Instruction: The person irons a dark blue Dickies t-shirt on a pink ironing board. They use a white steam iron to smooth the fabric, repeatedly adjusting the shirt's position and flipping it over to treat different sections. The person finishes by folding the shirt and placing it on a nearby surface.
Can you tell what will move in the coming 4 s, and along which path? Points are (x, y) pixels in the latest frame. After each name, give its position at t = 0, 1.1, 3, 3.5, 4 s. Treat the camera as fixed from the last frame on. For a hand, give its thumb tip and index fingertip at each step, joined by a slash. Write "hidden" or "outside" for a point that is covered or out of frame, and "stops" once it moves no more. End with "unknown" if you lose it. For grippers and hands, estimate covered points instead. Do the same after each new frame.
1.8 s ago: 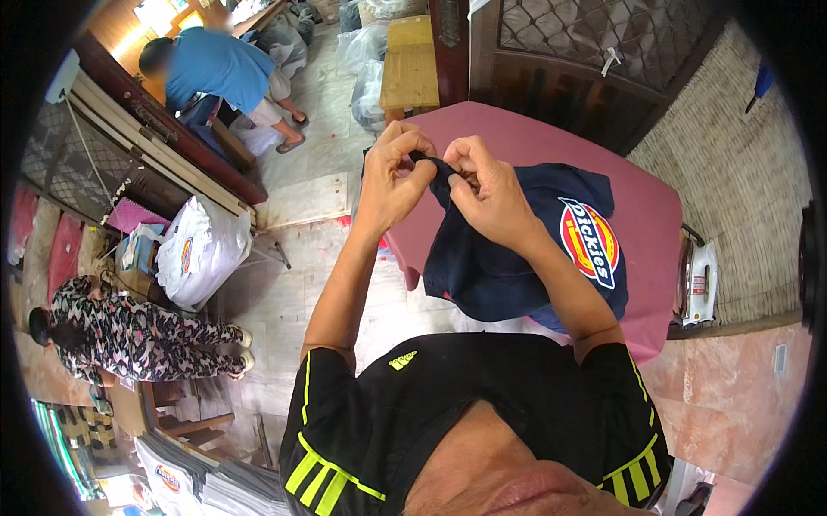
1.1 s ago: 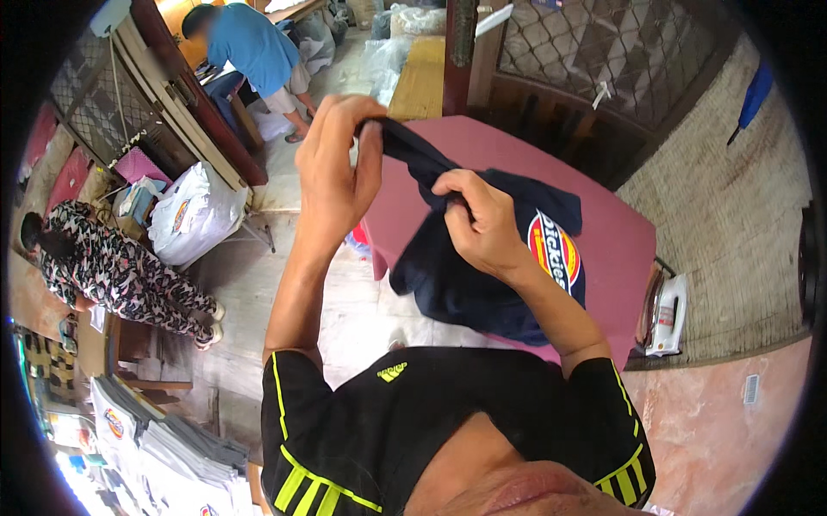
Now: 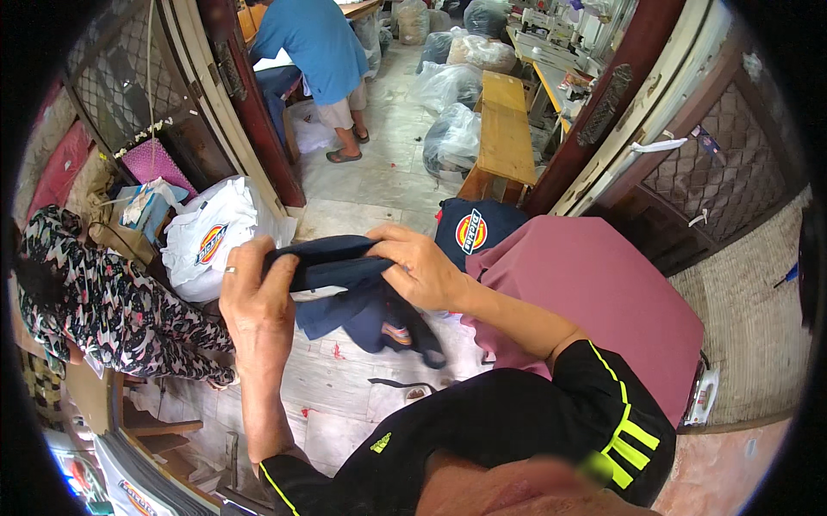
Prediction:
dark blue Dickies sleeveless t-shirt: (355, 299) (272, 263) (345, 194) (427, 210) (716, 346)
left hand: (281, 276)/(287, 257) (183, 272)/(186, 247) (99, 157)/(90, 135) (223, 172)/(223, 171) (719, 410)/(731, 390)
right hand: (387, 268)/(367, 256) (388, 231)/(397, 240) unknown

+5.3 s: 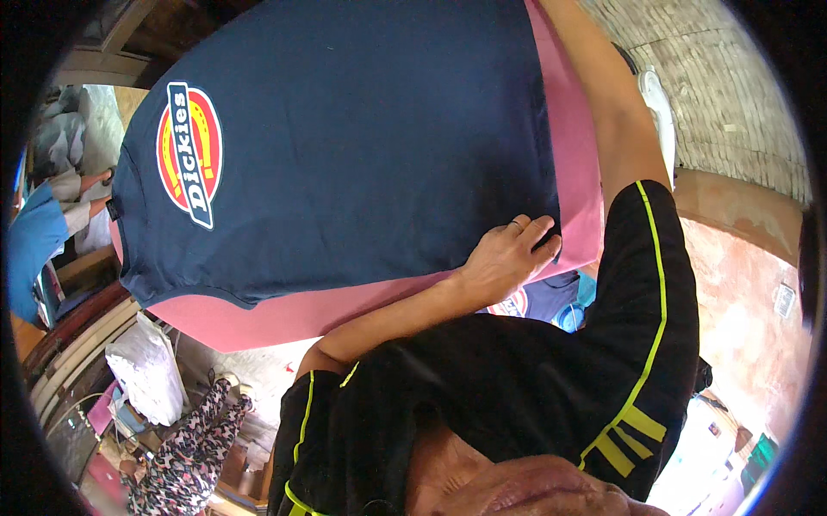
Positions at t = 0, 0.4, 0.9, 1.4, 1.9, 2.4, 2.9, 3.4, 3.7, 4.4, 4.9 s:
dark blue Dickies sleeveless t-shirt: (355, 155) (354, 156) (334, 147) (325, 119) (338, 99) (323, 150) (357, 128) (345, 148) (370, 130) (393, 133) (382, 128)
left hand: (538, 261)/(555, 239) (534, 261)/(545, 225) (303, 284)/(273, 262) (153, 257)/(157, 263) (161, 252)/(166, 259) (154, 257)/(161, 265) (199, 251)/(170, 235) (318, 278)/(304, 266) (292, 273)/(294, 266) (421, 53)/(425, 17) (366, 40)/(372, 21)
right hand: outside outside (500, 77)/(511, 42) (260, 272)/(259, 246) (180, 108)/(182, 97) (168, 192)/(160, 180) (223, 201)/(210, 186) (396, 188)/(377, 159) (547, 184)/(568, 157) (575, 207)/(585, 205) (570, 216)/(580, 211)

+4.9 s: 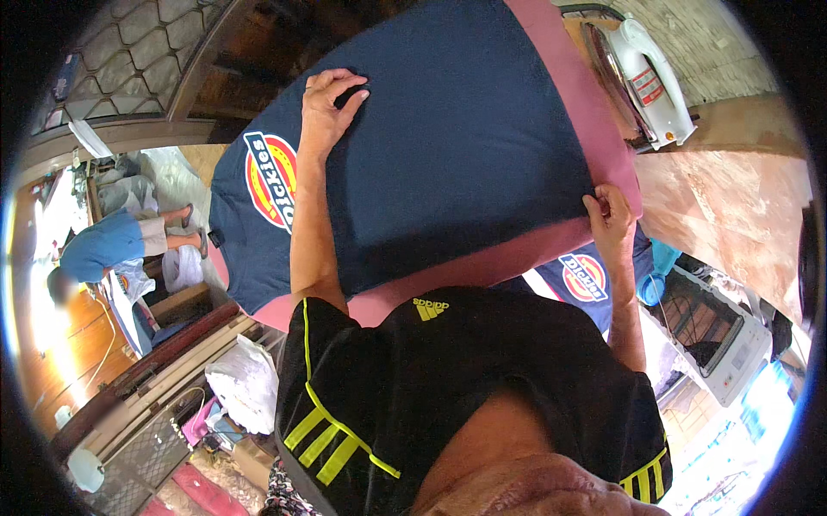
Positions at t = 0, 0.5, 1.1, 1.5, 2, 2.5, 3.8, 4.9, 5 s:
white steam iron: (643, 84) (643, 84) (643, 84) (643, 84) (641, 88) (596, 107) (505, 122) (355, 132) (349, 123)
left hand: (364, 93)/(362, 77) outside outside (559, 172)/(552, 110) (569, 248)/(582, 202) (569, 249)/(592, 220) (399, 214)/(351, 200) (366, 223)/(326, 206) (366, 223)/(326, 206)
right hand: (588, 198)/(597, 191) (585, 201)/(595, 195) (585, 217)/(592, 210) (595, 206)/(602, 182) (639, 51)/(643, 61) (591, 61)/(596, 57) (454, 81)/(478, 75) (292, 110)/(328, 91) (284, 99)/(317, 80)

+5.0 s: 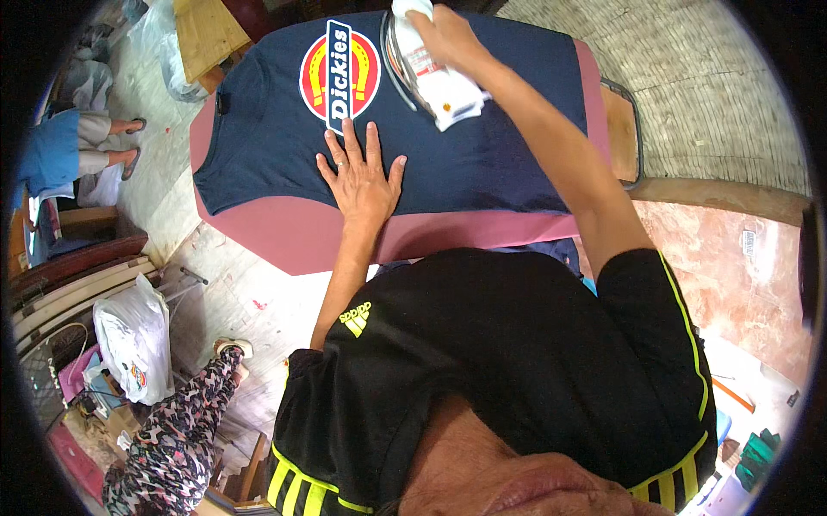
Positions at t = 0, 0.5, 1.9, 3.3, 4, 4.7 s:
dark blue Dickies sleeveless t-shirt: (407, 135) (407, 135) (407, 135) (407, 135) (407, 135) (413, 107)
white steam iron: (430, 68) (536, 113) (465, 143) (571, 182) (449, 184) (413, 202)
left hand: (401, 158)/(369, 125) (399, 155)/(361, 120) (352, 177)/(328, 155) (430, 164)/(401, 127) (365, 204)/(359, 196) (213, 166)/(212, 174)
right hand: (406, 14)/(426, 22) (524, 68)/(529, 65) (440, 108)/(458, 102) (575, 156)/(580, 154) (429, 175)/(446, 160) (402, 187)/(423, 179)

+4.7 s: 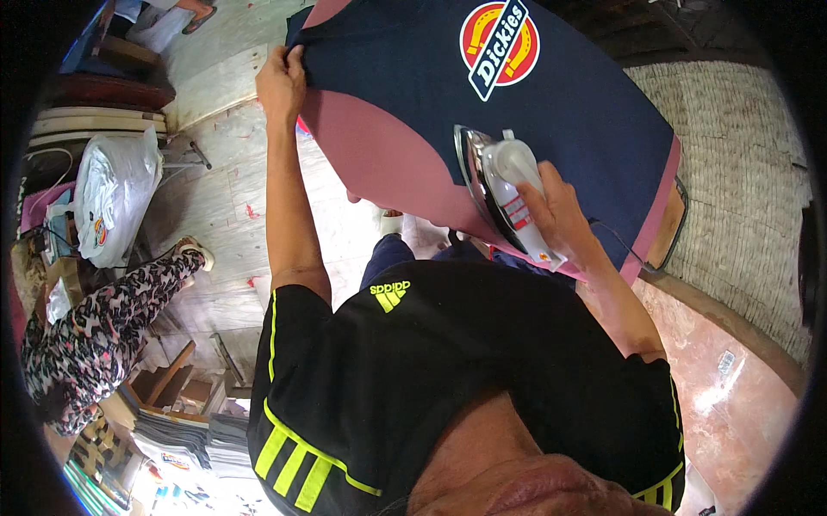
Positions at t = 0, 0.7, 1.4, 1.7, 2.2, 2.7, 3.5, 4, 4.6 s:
dark blue Dickies sleeveless t-shirt: (530, 110) (523, 99) (537, 102) (544, 152) (523, 110) (543, 108) (516, 122) stops
white steam iron: (510, 200) (407, 112) (347, 66) (400, 84) (517, 216) (524, 200) (506, 174) (574, 157) (612, 205)
left hand: (307, 46)/(297, 55) (299, 51)/(294, 54) (281, 76)/(289, 73) (288, 43)/(298, 38) (306, 41)/(285, 40) (295, 48)/(286, 52) (426, 83)/(413, 50) (500, 162)/(504, 116) (550, 195)/(559, 136)
right hand: (518, 182)/(533, 185) (393, 91)/(415, 91) (335, 49)/(359, 46) (384, 74)/(388, 64) (516, 194)/(530, 191) (527, 167)/(536, 172) (503, 162)/(524, 158) (593, 127)/(588, 142) (627, 187)/(628, 188)

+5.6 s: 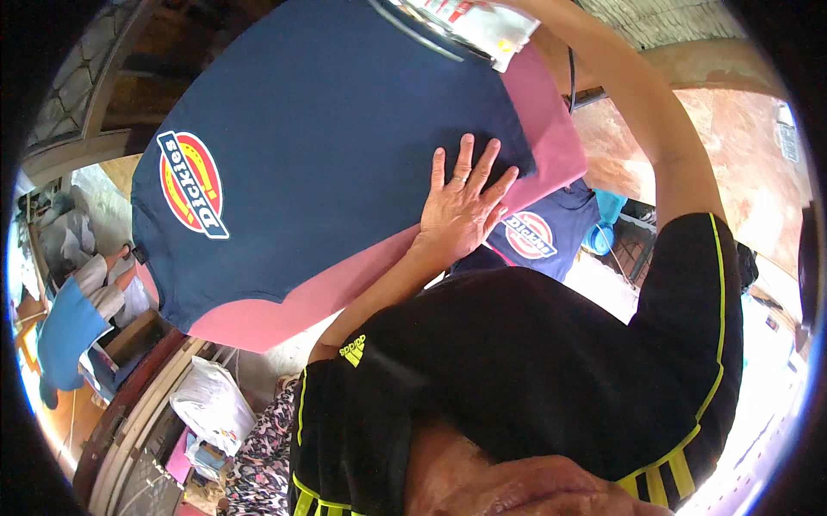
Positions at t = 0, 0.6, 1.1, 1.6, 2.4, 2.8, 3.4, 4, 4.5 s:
dark blue Dickies sleeveless t-shirt: (323, 142) (323, 142) (323, 142) (323, 142) (323, 142) (323, 142) (323, 142) (311, 138) (293, 132)
white steam iron: (459, 19) (482, 137) (385, 173) (273, 159) (461, 22) (582, 44) (567, 33) (575, 43) (575, 43)
left hand: (502, 208)/(515, 173) (488, 236)/(494, 206) (311, 260)/(271, 250) (317, 261)/(280, 250) (435, 208)/(387, 161) (441, 205)/(405, 156) (236, 277)/(211, 276) (178, 296)/(173, 306) (156, 306)/(158, 301)
right hand: outside (455, 109)/(461, 87) (343, 158)/(361, 138) (210, 138)/(239, 114) outside outside/(572, 8) outside (494, 146)/(531, 112) (527, 104)/(522, 102)

